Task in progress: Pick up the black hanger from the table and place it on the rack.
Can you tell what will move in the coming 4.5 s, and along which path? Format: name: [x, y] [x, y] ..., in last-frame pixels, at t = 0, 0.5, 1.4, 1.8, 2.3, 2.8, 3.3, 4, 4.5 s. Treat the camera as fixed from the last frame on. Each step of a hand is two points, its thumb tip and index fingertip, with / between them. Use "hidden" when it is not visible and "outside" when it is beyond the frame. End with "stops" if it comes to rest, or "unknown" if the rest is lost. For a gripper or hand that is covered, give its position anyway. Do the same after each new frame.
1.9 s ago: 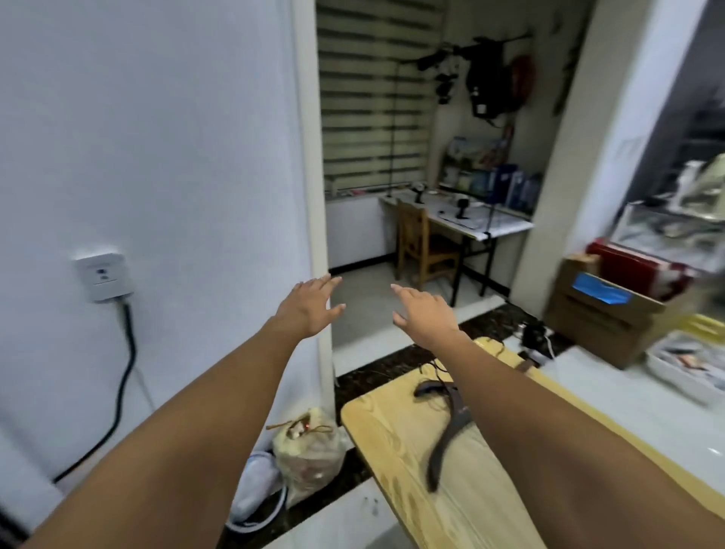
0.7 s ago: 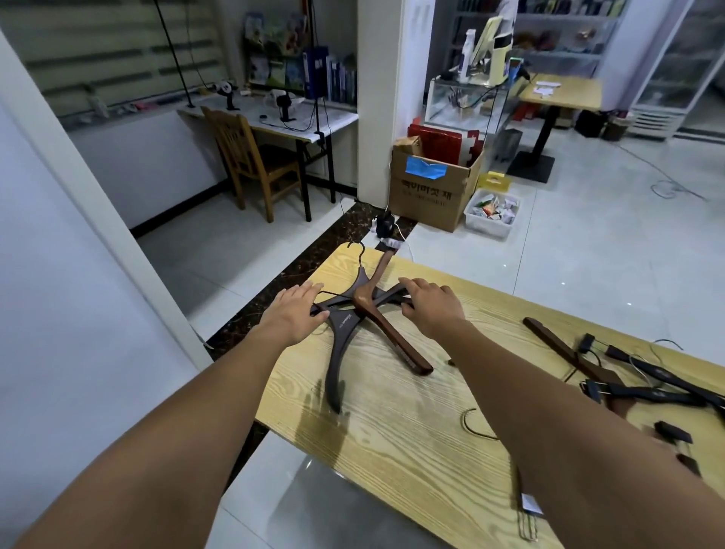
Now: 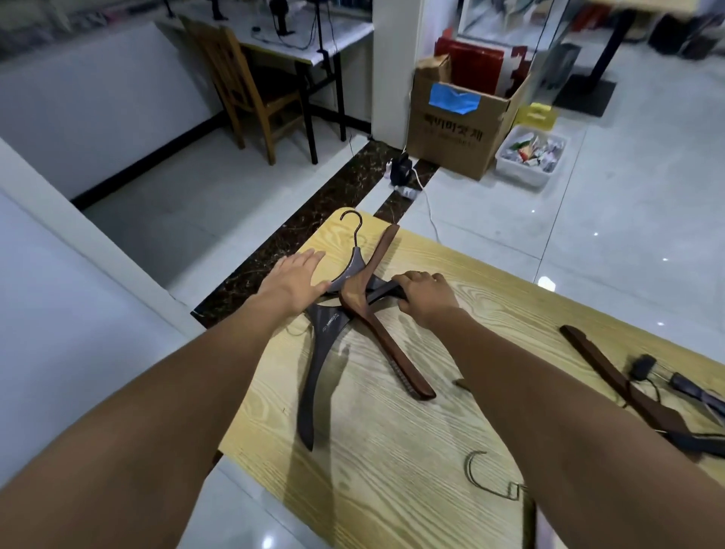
black wide-shoulder hanger: [352, 272] [352, 272] [356, 279] [356, 280] [355, 280] [356, 278] [358, 277] [345, 264] [318, 230]
black wide-shoulder hanger: [326, 323] [328, 324] [364, 328] [402, 329] [396, 332] [393, 344] [415, 357] [473, 349] [510, 355]
dark brown rounded wooden hanger: [353, 294] [353, 294] [373, 315] [393, 322] [392, 325] [400, 321] [401, 323] [452, 319] [478, 323]
left hand: [328, 277]/[321, 246] [336, 272]/[331, 247] [354, 221]/[350, 191] [356, 215]/[354, 181] [346, 233]/[344, 199] [332, 313]/[325, 284] [328, 316]/[323, 306] [296, 294]/[298, 287] [262, 268]/[263, 249]
right hand: [398, 295]/[396, 275] [386, 300]/[381, 280] [421, 311]/[444, 301] [453, 311]/[470, 296] [454, 311]/[473, 300] [454, 330]/[472, 324] [463, 350]/[478, 342] [531, 353]/[549, 348] [578, 361]/[599, 347]

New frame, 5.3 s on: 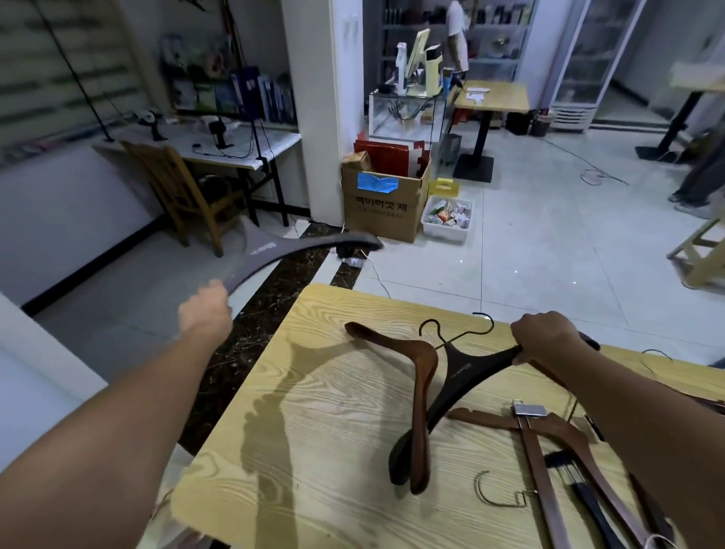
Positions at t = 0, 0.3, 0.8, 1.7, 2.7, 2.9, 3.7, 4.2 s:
black wide-shoulder hanger: [263, 247] [326, 256] [356, 260] [381, 255] [27, 419] outside hidden hidden
black wide-shoulder hanger: [464, 368] [439, 361] [429, 390] [433, 381] [264, 421] [128, 547] hidden hidden
dark brown rounded wooden hanger: [424, 355] [399, 352] [401, 361] [421, 388] [421, 388] [421, 388] hidden hidden
left hand: [220, 306]/[213, 295] [283, 308]/[276, 295] [310, 308]/[307, 298] [331, 305]/[323, 292] outside outside unknown
right hand: [508, 356]/[522, 340] [488, 352]/[506, 334] [495, 365]/[526, 362] [491, 373]/[509, 363] [355, 382]/[368, 342] [288, 523]/[285, 393] outside unknown

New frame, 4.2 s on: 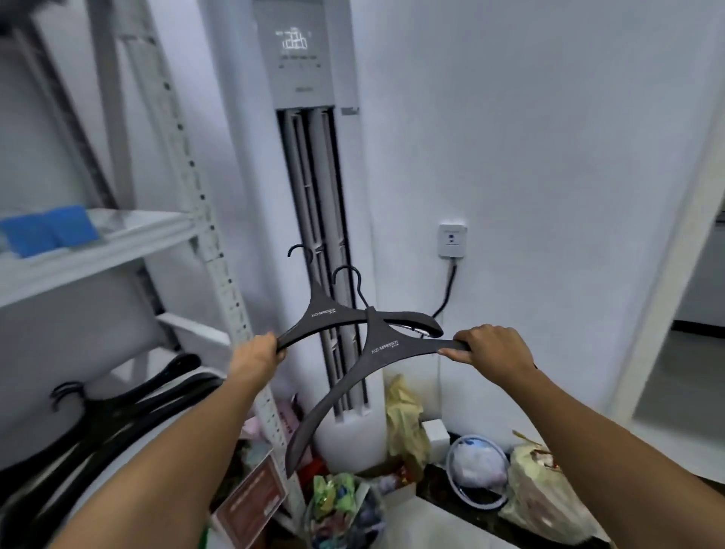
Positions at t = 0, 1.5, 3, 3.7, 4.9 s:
black wide-shoulder hanger: [323, 311] outside outside outside outside
black wide-shoulder hanger: [385, 343] outside outside outside outside
left hand: [283, 346]/[269, 347] outside outside outside outside
right hand: [435, 348]/[465, 349] outside/[61, 508] outside outside outside

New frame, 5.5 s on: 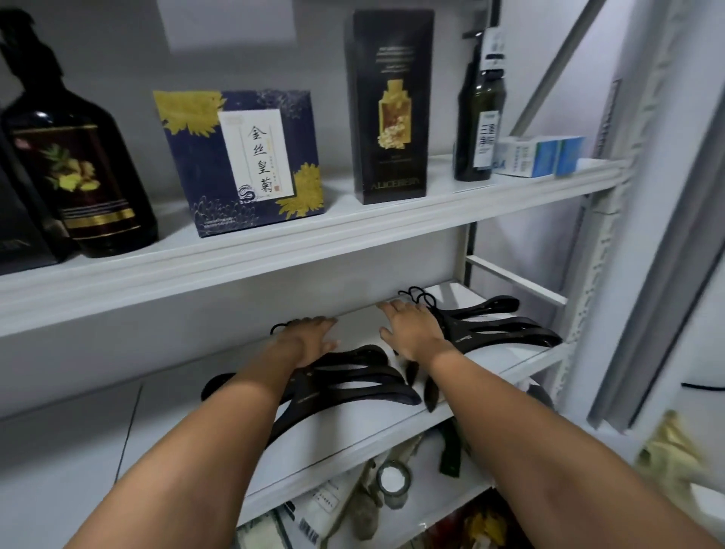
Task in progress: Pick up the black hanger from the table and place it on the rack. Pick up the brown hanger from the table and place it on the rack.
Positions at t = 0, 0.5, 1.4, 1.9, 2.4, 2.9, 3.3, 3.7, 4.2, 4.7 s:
left hand: [338, 340]/[335, 315] [464, 305]/[462, 274] outside outside unknown
right hand: [381, 326]/[380, 301] [509, 299]/[509, 277] outside unknown

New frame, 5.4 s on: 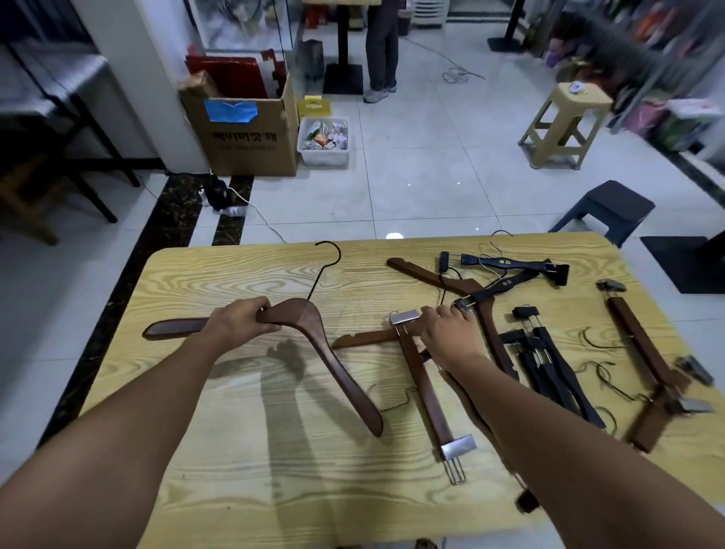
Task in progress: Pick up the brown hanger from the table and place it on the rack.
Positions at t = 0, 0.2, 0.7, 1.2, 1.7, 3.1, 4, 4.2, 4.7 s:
dark brown rounded wooden hanger: [299, 314] [352, 323] [440, 338] [441, 321] [465, 322] hidden hidden hidden hidden
brown notched wooden hanger: [417, 327] [417, 327] [436, 326] [433, 325] [430, 308] [441, 235] [310, 216] [230, 249] outside
left hand: [280, 324]/[268, 318] [309, 323]/[297, 316] [358, 334]/[347, 326] [361, 332]/[348, 323] [351, 320]/[339, 311] [295, 279]/[277, 270] [95, 413]/[2, 346] outside unknown
right hand: [424, 325]/[426, 311] [452, 344]/[453, 325] [499, 367]/[493, 349] [478, 365]/[476, 350] [482, 341]/[476, 330] [479, 263]/[496, 270] [403, 238]/[417, 210] [350, 275]/[365, 239] outside

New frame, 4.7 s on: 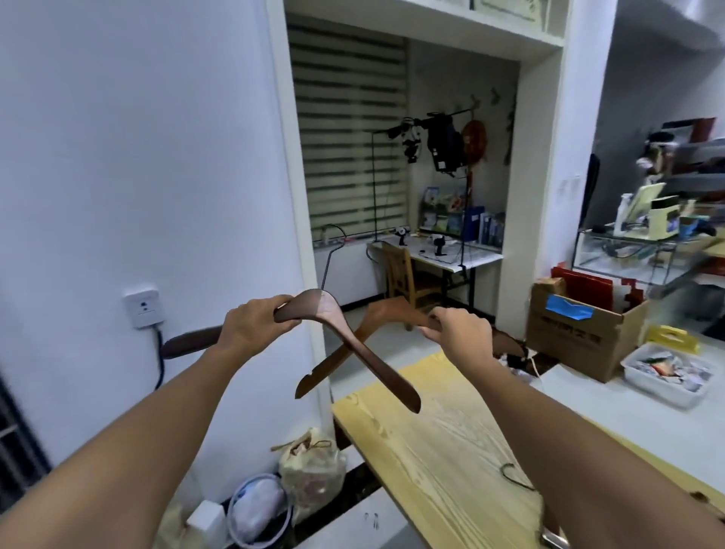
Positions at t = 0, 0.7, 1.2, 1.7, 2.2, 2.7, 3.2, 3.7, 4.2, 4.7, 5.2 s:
dark brown rounded wooden hanger: [317, 304] [107, 406] outside hidden hidden hidden hidden hidden hidden hidden hidden
brown notched wooden hanger: [391, 310] [246, 354] [82, 524] outside hidden hidden hidden hidden hidden hidden hidden
left hand: [299, 313]/[296, 295] [81, 445]/[53, 421] outside unknown
right hand: [421, 324]/[438, 326] [288, 359]/[304, 353] [175, 487]/[194, 484] outside unknown

